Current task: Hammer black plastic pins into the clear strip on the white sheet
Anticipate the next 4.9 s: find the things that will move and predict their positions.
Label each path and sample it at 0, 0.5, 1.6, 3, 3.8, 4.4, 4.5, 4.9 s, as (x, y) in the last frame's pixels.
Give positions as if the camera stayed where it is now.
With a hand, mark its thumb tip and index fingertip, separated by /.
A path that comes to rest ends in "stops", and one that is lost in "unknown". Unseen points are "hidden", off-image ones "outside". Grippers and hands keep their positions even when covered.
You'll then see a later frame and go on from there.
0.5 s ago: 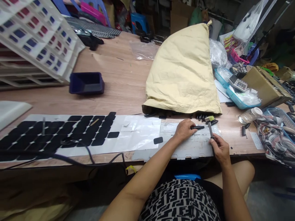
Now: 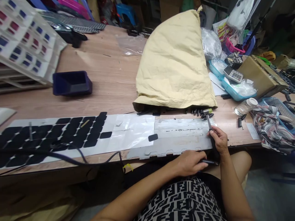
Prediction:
small hammer with black grip: (211, 130) (210, 129) (210, 130) (203, 136) (217, 129) stops
black plastic pin: hidden hidden (189, 124) (190, 123) (206, 165) hidden hidden hidden
right hand: (211, 131)/(209, 126) (210, 131)/(209, 127) (209, 132)/(208, 127) (203, 140)/(201, 134) (218, 129)/(215, 126) stops

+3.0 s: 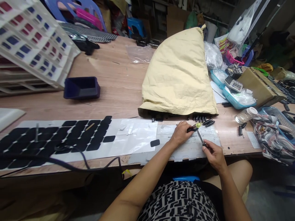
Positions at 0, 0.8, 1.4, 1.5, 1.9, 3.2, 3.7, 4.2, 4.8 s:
small hammer with black grip: (203, 143) (217, 136) (217, 136) (218, 136) (219, 135) (204, 141) (211, 135) (217, 135) (215, 135)
black plastic pin: (191, 129) (206, 173) hidden hidden hidden hidden hidden hidden hidden
black plastic pin: hidden hidden hidden hidden (206, 121) (192, 127) (193, 127) (209, 164) hidden
left hand: (192, 131)/(192, 130) (205, 177)/(200, 173) (203, 167)/(199, 166) (205, 147)/(202, 147) (206, 124)/(204, 124) (191, 129)/(192, 127) (191, 129)/(192, 127) (204, 164)/(205, 162) (189, 166)/(197, 160)
right hand: (203, 147)/(202, 140) (218, 137)/(215, 133) (218, 137)/(215, 134) (219, 137)/(217, 133) (220, 137)/(217, 134) (203, 144)/(201, 137) (210, 137)/(209, 132) (217, 135)/(215, 132) (216, 136)/(214, 132)

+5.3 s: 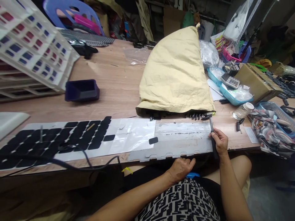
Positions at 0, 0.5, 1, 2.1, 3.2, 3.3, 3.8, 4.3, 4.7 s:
black plastic pin: hidden hidden hidden (190, 127) (191, 126) (191, 125) (201, 171) hidden hidden
left hand: (188, 163)/(193, 160) (189, 158)/(192, 158) (154, 117)/(152, 116) (191, 129)/(191, 126) (191, 127)/(190, 125) (192, 127)/(191, 125) (201, 176)/(202, 172) unknown
right hand: (212, 133)/(211, 129) (211, 133)/(211, 129) (211, 133)/(210, 129) (208, 138)/(207, 133) (210, 132)/(209, 129) stops

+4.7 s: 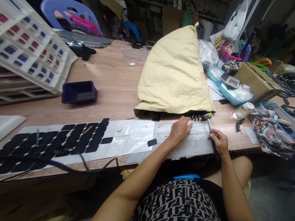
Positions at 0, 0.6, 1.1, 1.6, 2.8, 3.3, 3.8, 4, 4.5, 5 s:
small hammer with black grip: (211, 132) (211, 132) (210, 132) (205, 139) (211, 133) (210, 133) (210, 133) (210, 133) (209, 134) (206, 139)
black plastic pin: hidden (184, 120) (189, 128) (189, 128) (209, 177) hidden hidden hidden hidden hidden
black plastic pin: hidden hidden (176, 118) (176, 118) (176, 118) (176, 118) (175, 118) (174, 120) (191, 128) (191, 127)
left hand: (192, 125)/(192, 122) (184, 121)/(181, 122) (190, 131)/(188, 128) (190, 130)/(190, 127) (207, 178)/(208, 176) (194, 173)/(196, 166) (176, 118)/(174, 119) (174, 122)/(172, 123) (190, 131)/(190, 128) (190, 130)/(190, 128)
right hand: (210, 134)/(210, 130) (210, 134)/(210, 130) (210, 134)/(209, 130) (205, 143)/(204, 137) (211, 134)/(210, 130) (210, 135)/(209, 131) (210, 135)/(209, 131) (210, 135)/(209, 131) (209, 136)/(208, 131) (206, 144)/(204, 137)

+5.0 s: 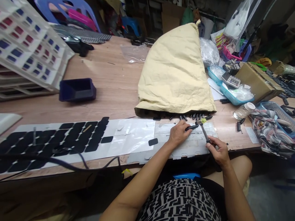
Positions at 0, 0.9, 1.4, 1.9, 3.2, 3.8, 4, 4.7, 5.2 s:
small hammer with black grip: (207, 139) (213, 133) (213, 134) (212, 134) (206, 139) (201, 140) (204, 138) (211, 133) (210, 133)
black plastic pin: (181, 118) (181, 118) (181, 118) (181, 118) (193, 127) (188, 126) (190, 127) (200, 171) hidden
left hand: (190, 129)/(191, 128) (193, 131)/(194, 129) (201, 166)/(198, 173) unknown
right hand: (207, 143)/(205, 137) (213, 134)/(211, 131) (213, 135)/(212, 132) (212, 136)/(211, 132) (207, 141)/(205, 135) (202, 143)/(200, 137) (203, 141)/(202, 135) (212, 134)/(210, 131) (210, 135)/(209, 131)

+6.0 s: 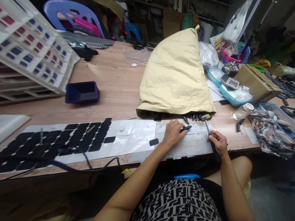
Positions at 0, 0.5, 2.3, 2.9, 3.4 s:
small hammer with black grip: (209, 134) (205, 138) (208, 135) (207, 136) (205, 138)
black plastic pin: (186, 120) (186, 120) (186, 120) (184, 120) (189, 129)
left hand: (186, 130)/(184, 129) (189, 130)/(189, 127) (196, 171)/(194, 168) (184, 124)/(181, 126) (188, 131)/(188, 129)
right hand: (209, 136)/(208, 131) (205, 141)/(203, 135) (208, 137)/(206, 133) (207, 138)/(205, 133) (204, 141)/(203, 136)

